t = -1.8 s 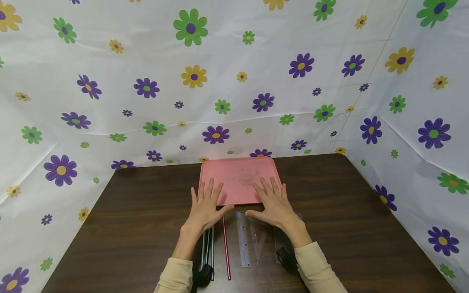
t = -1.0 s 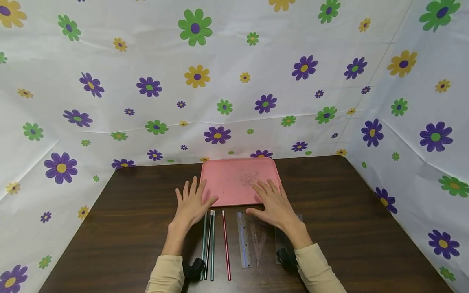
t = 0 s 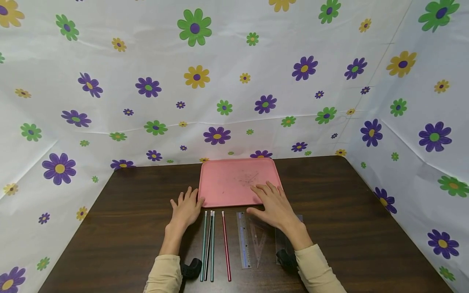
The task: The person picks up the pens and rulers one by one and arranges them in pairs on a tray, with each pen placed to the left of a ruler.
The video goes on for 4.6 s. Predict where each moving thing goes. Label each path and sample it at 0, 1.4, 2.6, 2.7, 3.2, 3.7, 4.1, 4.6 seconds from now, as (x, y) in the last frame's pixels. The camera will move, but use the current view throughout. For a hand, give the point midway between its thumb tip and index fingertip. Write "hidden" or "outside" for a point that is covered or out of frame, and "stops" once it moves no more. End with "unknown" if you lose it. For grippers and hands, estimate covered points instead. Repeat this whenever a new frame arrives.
right hand: (253, 199) (241, 203) (219, 213) (217, 213) (207, 221) (202, 227) (200, 231) (200, 238)

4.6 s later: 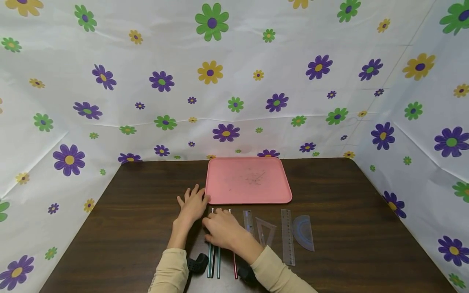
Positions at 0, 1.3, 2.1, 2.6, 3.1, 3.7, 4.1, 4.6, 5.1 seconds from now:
green striped pencil: (210, 243) (209, 242) (210, 241) (213, 240) (215, 232) (220, 222) (222, 213) (222, 207) (222, 198)
right hand: (208, 235) (209, 237) (209, 236) (213, 235) (215, 227) (219, 216) (220, 210) (221, 205) (221, 199)

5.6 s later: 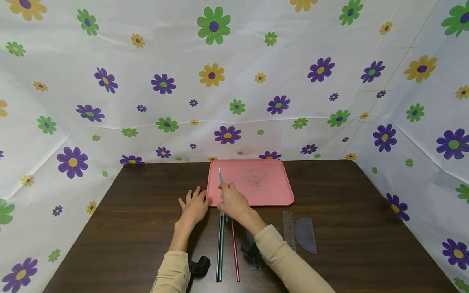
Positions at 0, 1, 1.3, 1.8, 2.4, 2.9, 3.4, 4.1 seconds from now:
green striped pencil: (223, 195) (221, 190) (221, 189) (220, 188) (221, 184) (219, 183) stops
right hand: (223, 197) (220, 191) (220, 190) (220, 188) (219, 185) stops

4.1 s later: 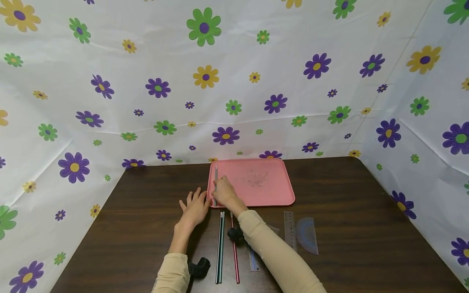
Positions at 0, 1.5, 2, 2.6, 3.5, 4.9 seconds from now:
right hand: (216, 187) (219, 194) (230, 205) (236, 215) (241, 225) (249, 236)

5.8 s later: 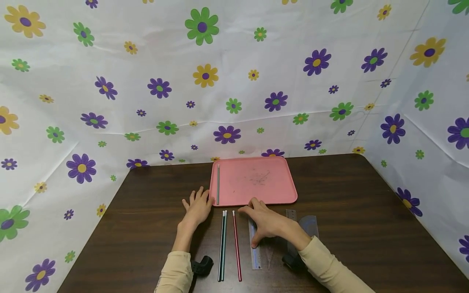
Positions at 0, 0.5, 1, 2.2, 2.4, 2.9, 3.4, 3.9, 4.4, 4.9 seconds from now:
clear bluish plastic ruler: (254, 239) (252, 239) (250, 235) (246, 225) (245, 221) (243, 211) (240, 199) (238, 192) (237, 187) (234, 185)
right hand: (247, 229) (245, 224) (244, 218) (242, 207) (241, 205) (242, 203) (240, 196) (241, 190) (239, 185) (234, 184)

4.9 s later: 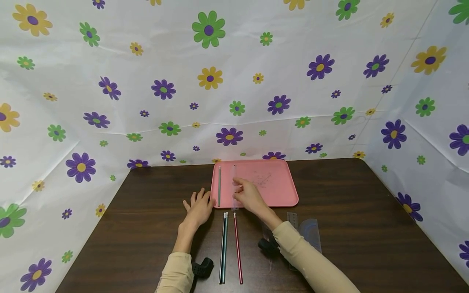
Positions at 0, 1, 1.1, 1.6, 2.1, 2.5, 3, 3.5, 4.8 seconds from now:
right hand: (236, 187) (233, 184) (232, 185) (232, 187) (231, 190) (230, 192) (229, 189) (226, 189) (220, 199)

